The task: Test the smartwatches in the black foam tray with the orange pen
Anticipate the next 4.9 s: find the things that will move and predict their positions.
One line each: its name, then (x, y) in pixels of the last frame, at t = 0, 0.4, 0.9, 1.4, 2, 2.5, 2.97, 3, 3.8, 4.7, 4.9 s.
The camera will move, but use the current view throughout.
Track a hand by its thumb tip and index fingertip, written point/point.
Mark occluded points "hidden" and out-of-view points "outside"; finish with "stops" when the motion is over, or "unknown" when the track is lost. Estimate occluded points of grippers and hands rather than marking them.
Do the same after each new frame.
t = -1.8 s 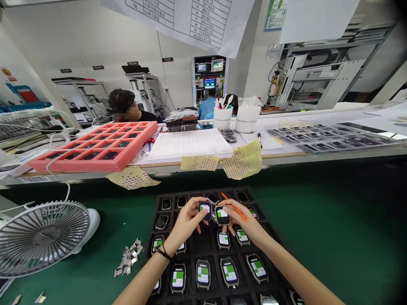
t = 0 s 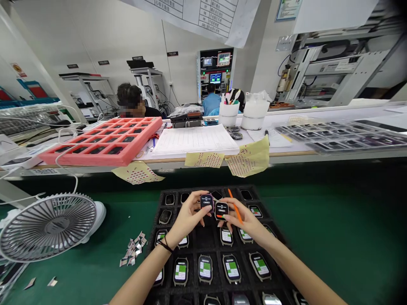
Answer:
silver smartwatch: (221, 210) (223, 210) (223, 209) (226, 213) (223, 209) (227, 214) (229, 215) (229, 215) (229, 212) (223, 211) (226, 210)
left hand: (211, 205)/(208, 194) (209, 202)/(209, 195) (206, 199)/(208, 194) (206, 198)/(209, 196) (212, 207)/(209, 193) (208, 200)/(208, 199) (208, 200)/(209, 198) (207, 199)/(209, 199) (209, 202)/(209, 202) (210, 202)/(208, 201) (214, 210)/(210, 199)
right hand: (224, 215)/(220, 202) (225, 212)/(221, 203) (225, 213)/(221, 201) (227, 209)/(222, 205) (225, 212)/(222, 200) (227, 206)/(224, 206) (228, 206)/(225, 207) (227, 206)/(225, 207) (225, 209)/(225, 205) (223, 215)/(220, 202) (225, 209)/(223, 203)

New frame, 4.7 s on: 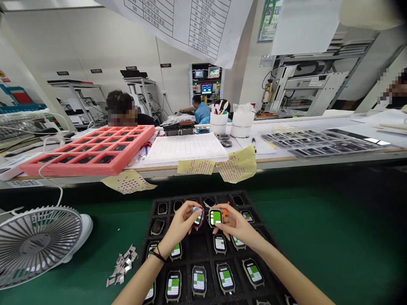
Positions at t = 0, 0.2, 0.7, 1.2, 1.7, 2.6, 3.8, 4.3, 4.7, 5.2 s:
orange pen: (225, 211) (227, 210) (228, 209) (227, 209) (228, 209) (223, 217) (226, 218) (261, 230) (260, 229) (260, 234)
purple smartwatch: (198, 217) (201, 214) (203, 213) (202, 212) (203, 212) (207, 226) (209, 232) stops
silver smartwatch: (216, 218) (219, 217) (222, 216) (218, 215) (219, 215) (216, 224) (216, 230) stops
left hand: (203, 210)/(201, 209) (207, 217)/(203, 206) (206, 216)/(204, 205) (205, 213)/(203, 203) (206, 216)/(204, 202) (206, 233)/(214, 217) (217, 239)/(217, 219) (216, 240)/(213, 217) stops
right hand: (216, 223)/(213, 209) (218, 216)/(216, 210) (217, 218)/(218, 209) (219, 215)/(216, 207) (220, 213)/(217, 207) (214, 222)/(207, 212) (219, 227)/(214, 209) (267, 227)/(243, 237) (266, 226)/(246, 238) (250, 227)/(234, 236)

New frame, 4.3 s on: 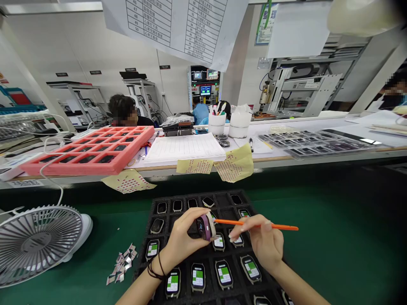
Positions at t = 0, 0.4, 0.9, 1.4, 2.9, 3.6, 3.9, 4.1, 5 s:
orange pen: (256, 225) (255, 224) (256, 229) (252, 233) (236, 205) (231, 200) (230, 201) (247, 203) (240, 204)
purple smartwatch: (204, 227) (205, 227) (205, 227) (205, 227) (185, 206) (177, 219) (174, 224) (174, 224) hidden
silver smartwatch: (212, 225) (212, 224) (213, 225) (214, 224) (220, 209) (221, 200) (221, 201) (221, 201) hidden
silver smartwatch: (244, 213) (244, 213) (244, 213) (244, 213) hidden hidden hidden (242, 215) (228, 206)
left hand: (214, 236)/(211, 214) (214, 236)/(211, 214) (214, 236)/(212, 214) (215, 236)/(211, 215) (188, 213)/(186, 200) (187, 219)/(186, 217) (208, 219)/(207, 218) (212, 213)/(209, 215) (206, 203)/(210, 202)
right hand: (261, 222)/(239, 232) (261, 221)/(242, 233) (246, 223)/(231, 231) (241, 228)/(225, 235) (221, 205)/(233, 210) (223, 205)/(224, 205) (224, 203)/(226, 207) (239, 202)/(239, 207) (229, 205)/(224, 199)

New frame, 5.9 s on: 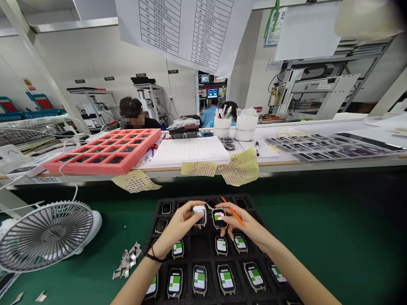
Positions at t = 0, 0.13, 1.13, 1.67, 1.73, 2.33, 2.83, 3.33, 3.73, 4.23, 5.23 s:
left hand: (206, 212)/(206, 205) (205, 210)/(206, 204) (208, 227)/(208, 206) (207, 221)/(207, 207) (208, 223)/(207, 207) (203, 211)/(208, 207) (207, 217)/(209, 208) (205, 212)/(208, 207) (204, 212)/(209, 209) (204, 211)/(208, 209) (207, 217)/(208, 210)

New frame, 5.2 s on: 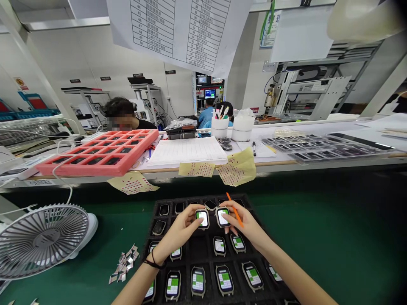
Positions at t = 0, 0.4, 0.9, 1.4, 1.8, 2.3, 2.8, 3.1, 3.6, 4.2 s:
orange pen: (235, 209) (237, 210) (234, 210) (238, 208) (234, 211) (235, 210) (235, 213) (227, 224) (228, 228) (228, 230)
silver smartwatch: (202, 219) (199, 222) (201, 220) (199, 220) (200, 218) (200, 216) (203, 219) (210, 230) (214, 240) (215, 242)
silver smartwatch: (223, 217) (226, 219) (222, 216) (228, 215) (222, 215) (224, 215) (221, 218) (216, 226) (221, 238) (223, 240)
left hand: (205, 218)/(207, 211) (202, 212)/(204, 214) (208, 224)/(206, 211) (207, 221)/(205, 214) (203, 214)/(205, 209) (204, 218)/(205, 208) (207, 229)/(207, 208) (205, 236)/(216, 218) (211, 244)/(223, 222) (212, 247)/(224, 226)
right hand: (221, 214)/(220, 209) (222, 211)/(221, 211) (220, 222)/(218, 208) (223, 213)/(223, 207) (222, 216)/(219, 206) (221, 220)/(219, 206) (223, 212)/(217, 207) (215, 229)/(209, 214) (222, 243)/(209, 223) (219, 245)/(210, 227)

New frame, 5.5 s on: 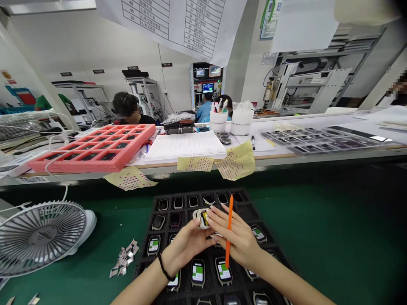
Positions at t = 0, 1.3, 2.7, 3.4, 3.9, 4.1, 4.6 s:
orange pen: (229, 230) (257, 225) (229, 220) (233, 213) (232, 211) (232, 208) (226, 208)
silver smartwatch: (198, 219) (207, 223) (210, 225) (205, 215) (192, 213) (193, 218) hidden
silver smartwatch: (205, 219) (214, 220) (217, 221) (218, 219) (216, 218) (217, 215) (212, 216)
left hand: (202, 217)/(212, 217) (212, 230)/(213, 212) (214, 233)/(217, 211) (215, 227)/(208, 203) (197, 220)/(197, 205) (202, 223)/(201, 211) (203, 204)/(212, 213)
right hand: (216, 233)/(208, 219) (251, 211)/(234, 230) (212, 229)/(227, 224) (220, 212)/(232, 218) (221, 209)/(230, 215) (222, 206)/(230, 212) (217, 207)/(223, 211)

